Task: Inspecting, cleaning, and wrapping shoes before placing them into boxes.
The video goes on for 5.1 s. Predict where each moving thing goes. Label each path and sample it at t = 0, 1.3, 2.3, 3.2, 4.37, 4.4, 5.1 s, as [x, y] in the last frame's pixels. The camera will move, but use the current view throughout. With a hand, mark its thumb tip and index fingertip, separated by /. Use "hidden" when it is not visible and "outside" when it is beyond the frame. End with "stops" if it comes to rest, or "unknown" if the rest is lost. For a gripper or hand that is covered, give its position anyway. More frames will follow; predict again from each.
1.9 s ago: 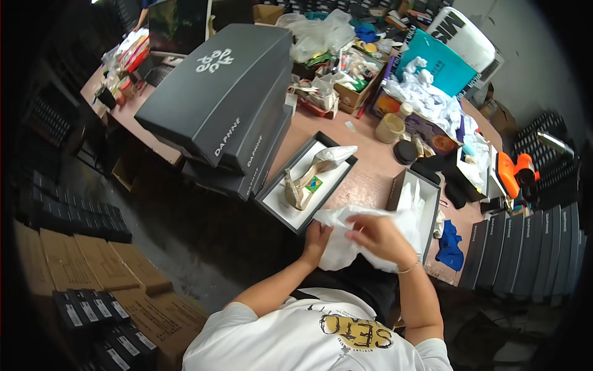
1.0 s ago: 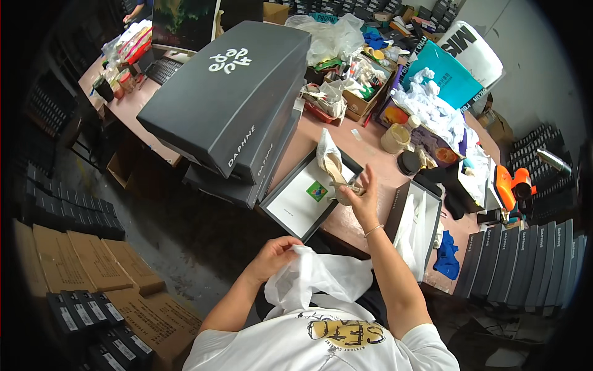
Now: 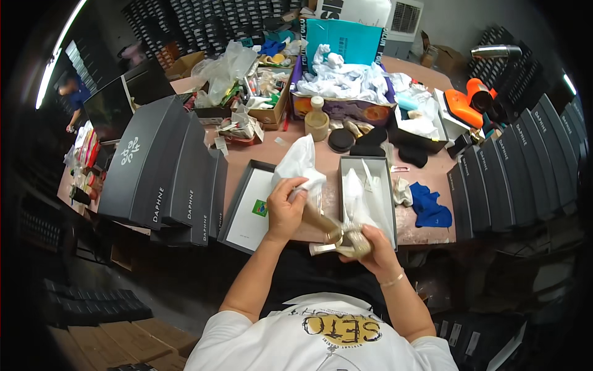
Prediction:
white shoe dust bag: [300, 169] [372, 198] [288, 206] [423, 229] [352, 210] [350, 210] hidden
grey shoebox lid with green sticker inside: [252, 208] [252, 208] [252, 208] [252, 208] [262, 204] [261, 206] [389, 192]
left hand: [303, 192]/[303, 181] [378, 274]/[394, 264] [285, 227]/[270, 207] [365, 205]/[373, 196] [278, 221]/[272, 211] [278, 221]/[272, 212] [340, 202]/[344, 198]
right hand: [365, 226]/[346, 231] [360, 244]/[361, 227] [297, 272]/[292, 248] [436, 227]/[434, 214] [356, 180]/[359, 165] [356, 179]/[357, 164] [393, 198]/[394, 188]

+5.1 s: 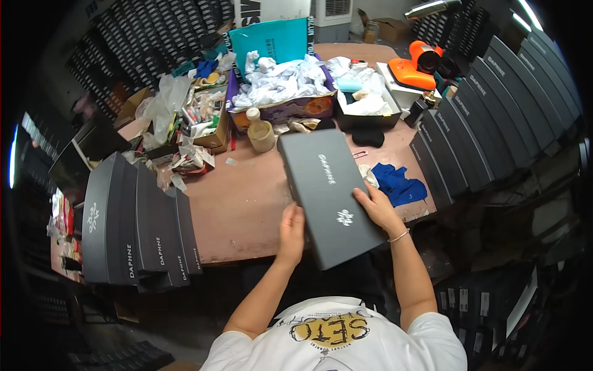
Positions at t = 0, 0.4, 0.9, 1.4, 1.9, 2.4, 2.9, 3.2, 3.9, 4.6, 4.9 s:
grey shoebox lid with green sticker inside: [332, 197] [326, 203] [315, 241] [338, 244] hidden hidden hidden hidden hidden hidden hidden
grey shoebox base: [304, 218] [307, 236] [312, 259] [305, 196] [524, 118] hidden hidden hidden hidden hidden hidden
grey Daphne shoebox lid: [107, 219] [107, 219] [107, 219] [107, 219] [107, 219] [107, 219] [107, 219] [105, 225] [295, 214] [214, 217] [214, 217]
grey shoebox base: [135, 237] [135, 237] [135, 237] [135, 237] hidden hidden hidden [145, 259] [316, 265] [299, 222] [299, 222]
left hand: [299, 210]/[305, 203] [310, 223]/[305, 217] [301, 278]/[294, 257] [303, 262]/[301, 239] unknown
right hand: [354, 191]/[355, 179] [340, 196]/[344, 200] [342, 277]/[352, 221] [338, 244]/[344, 197] unknown

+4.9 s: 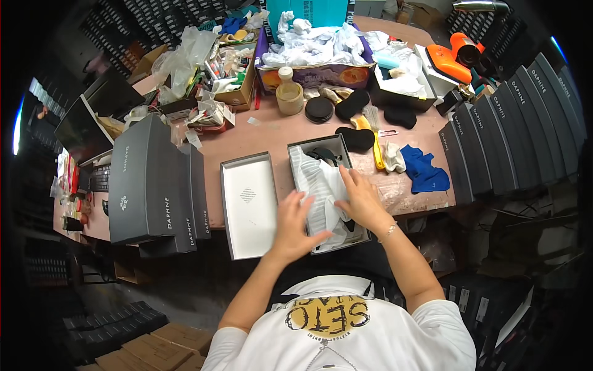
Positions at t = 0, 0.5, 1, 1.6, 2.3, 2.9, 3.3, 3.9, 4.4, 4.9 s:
striped white tissue paper: [317, 190] [302, 194] [242, 201] [241, 235] stops
black pointed high-heeled shoe: [326, 158] [326, 158] [326, 158] [333, 163] [241, 185] [243, 197] stops
black pointed high-heeled shoe: hidden [306, 201] [306, 201] [306, 201] [309, 198] [319, 200] [323, 216] [289, 193] [311, 202] [314, 274]
left hand: [323, 228]/[313, 200] [282, 215]/[280, 211] [300, 213]/[293, 194] [281, 192]/[285, 173] [258, 195]/[250, 181] [272, 169]/[261, 148] [291, 208]/[285, 193] [271, 199]/[300, 188] [292, 197]/[303, 193] [301, 278]/[329, 273]
right hand: [344, 189]/[345, 177] [314, 158]/[312, 157] [255, 236]/[246, 228] [335, 149]/[330, 139] [315, 217]/[323, 200] [338, 194]/[337, 193] [323, 215]/[322, 190] [298, 256]/[300, 214] [360, 218]/[324, 202] [340, 267]/[305, 264]

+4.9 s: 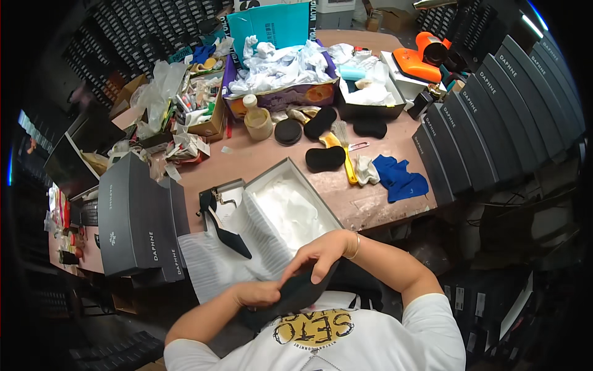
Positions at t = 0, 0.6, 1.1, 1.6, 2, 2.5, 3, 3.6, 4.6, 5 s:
black pointed high-heeled shoe: [292, 295] [299, 224] [299, 221] [275, 209] [275, 214] [265, 215] [276, 233] [274, 261] [275, 284] [279, 279]
worn yellow cleaning pad: hidden [315, 112] [325, 98] [310, 147] [267, 109] [260, 97] [292, 87] [306, 206] [265, 246] [283, 286]
small clear bottle with white cap: [251, 106] [251, 106] [251, 106] [251, 106] [251, 106] [256, 110] [265, 104] [257, 106] stops
left hand: [279, 299]/[310, 293] [302, 226]/[322, 232] [295, 226]/[324, 233] [258, 202]/[294, 198] [249, 204]/[293, 200] [239, 209]/[282, 201] [257, 217]/[287, 212] [260, 241]/[280, 228] [253, 259]/[274, 249] [259, 256]/[288, 252]
right hand: [316, 286]/[284, 285] [310, 118]/[312, 116] [327, 99]/[325, 100] [314, 147]/[306, 143] [276, 115]/[266, 105] [262, 108]/[258, 92] [287, 95]/[291, 79] [310, 211]/[312, 207] [274, 267]/[276, 264] [288, 283]/[291, 283]

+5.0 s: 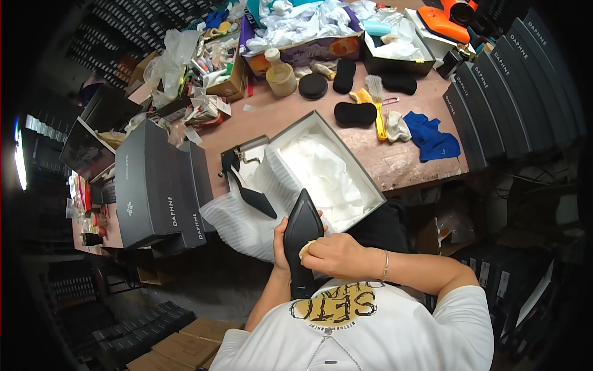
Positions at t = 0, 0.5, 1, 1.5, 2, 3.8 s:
black pointed high-heeled shoe: [246, 187] [246, 187] [246, 187] [246, 183] [224, 192] [311, 243]
black pointed high-heeled shoe: [303, 241] [303, 232] [279, 210] [301, 146] stops
worn yellow cleaning pad: [308, 249] [288, 248] [320, 203] [352, 195] [326, 194] [292, 191]
left hand: [282, 217]/[314, 211] [281, 219]/[309, 212] [248, 182]/[280, 172] [253, 157]/[230, 153] [221, 194]/[224, 176] [278, 226]/[316, 221]
right hand: [313, 245]/[317, 245] [298, 245]/[300, 242] [326, 205]/[332, 204] [357, 197]/[362, 195] [332, 178]/[325, 182] [299, 229]/[304, 226]

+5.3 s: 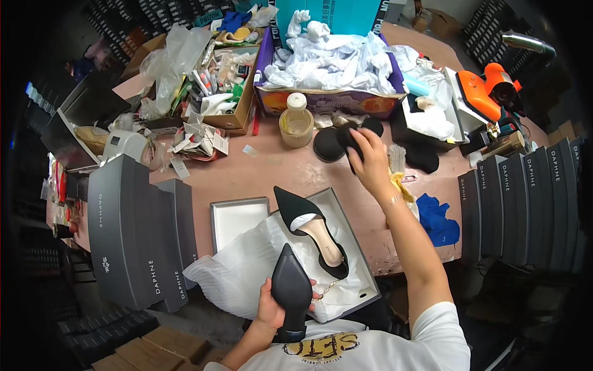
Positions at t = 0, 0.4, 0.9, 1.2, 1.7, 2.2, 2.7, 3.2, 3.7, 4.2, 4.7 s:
black pointed high-heeled shoe: [291, 292] [294, 293] [300, 310] [274, 295] [241, 238] stops
black pointed high-heeled shoe: [313, 232] [313, 232] [313, 232] [313, 232] [309, 228] [299, 235] [319, 326] [318, 325] [310, 335] [261, 304] [248, 320]
black oval sponge: [350, 144] [312, 212] [288, 273] [306, 262] [354, 193] [355, 167] [324, 301] [328, 295] [314, 314] [386, 236] [386, 236]
left hand: [264, 276]/[301, 271] [260, 280]/[296, 272] [275, 306]/[312, 306] [244, 294]/[286, 292] [320, 226]/[309, 210] [328, 245]/[318, 230] [331, 333]/[328, 331] [323, 336]/[322, 330] [277, 323]/[321, 329] [236, 273]/[271, 276] [257, 308]/[257, 282]
right hand: [352, 150]/[354, 131] [322, 225]/[317, 206] [293, 310]/[299, 309] [305, 261]/[308, 256] [356, 180]/[360, 171] [351, 154]/[351, 140] [315, 299]/[326, 297] [322, 280]/[323, 268] [319, 306]/[310, 302] [343, 290]/[341, 283] [302, 339]/[300, 312]

